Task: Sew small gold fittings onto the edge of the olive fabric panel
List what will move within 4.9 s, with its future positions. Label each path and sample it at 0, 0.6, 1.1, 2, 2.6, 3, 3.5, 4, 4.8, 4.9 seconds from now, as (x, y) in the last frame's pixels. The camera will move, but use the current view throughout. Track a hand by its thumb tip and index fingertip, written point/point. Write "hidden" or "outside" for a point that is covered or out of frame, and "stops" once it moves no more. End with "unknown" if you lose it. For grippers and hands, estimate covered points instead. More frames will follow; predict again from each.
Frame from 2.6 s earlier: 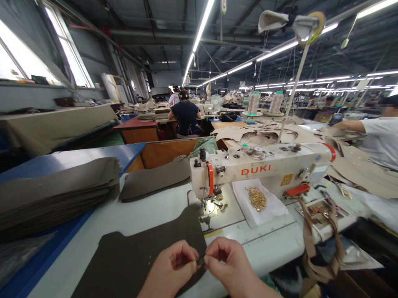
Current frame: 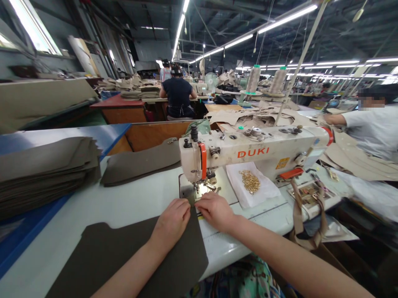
olive fabric panel: (131, 258) (133, 255) (135, 251) (137, 245) (136, 248) (137, 243) (150, 220) stops
gold ring with olive tab: (193, 207) (193, 207) (193, 210) (193, 209) (193, 208) (194, 204) (197, 193) stops
left hand: (188, 208)/(192, 212) (189, 207)/(192, 213) (189, 207)/(192, 212) (190, 206)/(193, 213) (190, 207)/(193, 213) (190, 205)/(195, 210) (194, 193)/(198, 198) (194, 191)/(198, 195) stops
right hand: (199, 208)/(195, 211) (197, 211)/(195, 212) (204, 228)/(202, 225) (194, 226)/(194, 225) (195, 220)/(192, 217) (195, 218)/(195, 217) (199, 205)/(199, 204) stops

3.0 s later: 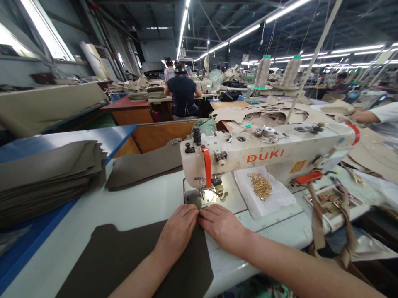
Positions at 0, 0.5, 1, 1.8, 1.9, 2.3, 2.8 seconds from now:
olive fabric panel: (137, 261) (150, 235) (151, 233) (150, 233) (150, 234) (149, 234) (153, 227)
gold ring with olive tab: (199, 212) (203, 198) stops
left hand: (195, 213)/(200, 218) (199, 199)/(203, 204) (199, 197)/(204, 201) (198, 196)/(203, 199) (198, 196)/(203, 198) (195, 203)/(203, 200) (194, 201)/(203, 200)
right hand: (201, 227)/(200, 226) (204, 212)/(205, 210) stops

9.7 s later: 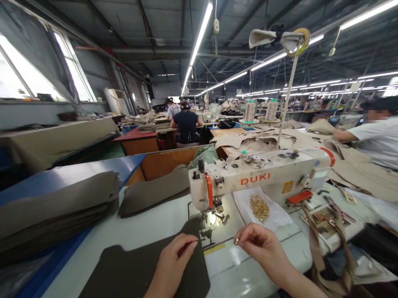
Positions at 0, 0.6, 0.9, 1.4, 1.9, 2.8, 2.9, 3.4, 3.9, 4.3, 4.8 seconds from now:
olive fabric panel: (143, 269) (136, 278) (136, 278) (136, 278) (136, 278) (136, 278) (136, 278) (136, 278) (141, 279) (148, 282) (148, 285)
gold ring fitting: (236, 241) (218, 254) (210, 266) (202, 268) (202, 277) (202, 275) (202, 276) (203, 274) (208, 259) (200, 237) (202, 236)
small olive fabric tab: hidden (211, 252) (209, 265) (196, 271) (201, 280) (198, 276) (199, 277) (201, 275) (213, 258) (203, 238) hidden
left hand: (196, 242)/(199, 246) (210, 259)/(212, 263) (210, 267)/(207, 271) (200, 265)/(203, 266) (195, 288)/(195, 285) (201, 281)/(196, 280) (200, 281)/(196, 281) (200, 281)/(196, 283) (190, 242)/(193, 230) (194, 253)/(196, 236) (198, 236)/(202, 240)
right hand: (239, 243)/(242, 245) (220, 255)/(220, 254) (216, 266)/(215, 265) (202, 268)/(204, 267) (198, 296)/(201, 278) (207, 279)/(207, 285) (206, 278)/(205, 280) (208, 277)/(204, 285) (219, 262)/(217, 267) (204, 240)/(205, 242) (202, 238)/(204, 238)

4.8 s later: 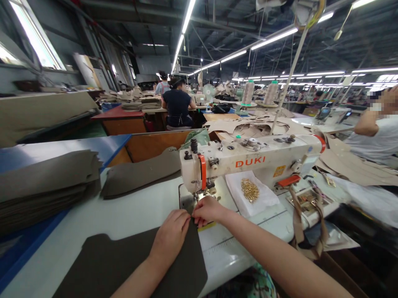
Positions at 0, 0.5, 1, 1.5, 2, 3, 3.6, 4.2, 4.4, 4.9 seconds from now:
olive fabric panel: (134, 265) (134, 266) (134, 264) (134, 262) (135, 262) (133, 264) (131, 266) (146, 242) (147, 239) (147, 237)
gold ring fitting: (192, 217) (192, 215) (193, 216) (194, 219) (194, 220) (193, 220) (192, 217) (197, 203) stops
left hand: (188, 218)/(192, 220) (188, 218)/(192, 223) (189, 217)/(193, 221) (189, 218)/(192, 224) (189, 218)/(193, 223) (190, 217)/(193, 223) (188, 218)/(194, 222) (194, 203)/(198, 208) (194, 202)/(198, 205) (194, 201)/(198, 204)
right hand: (191, 219)/(194, 219) (193, 215)/(195, 220) (211, 250)/(203, 244) (203, 245)/(200, 242) (199, 244)/(199, 239) (195, 239)/(193, 238) (195, 232)/(192, 229) (199, 216)/(199, 215) stops

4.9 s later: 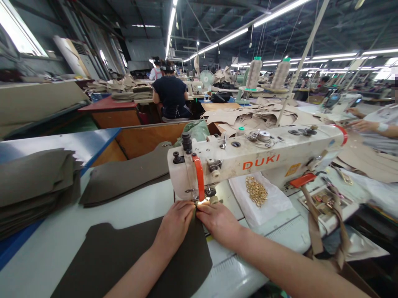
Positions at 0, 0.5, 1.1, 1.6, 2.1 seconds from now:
left hand: (191, 208)/(197, 210) (191, 207)/(196, 209) (187, 216)/(196, 210) (187, 213)/(196, 207) (189, 210)/(197, 205)

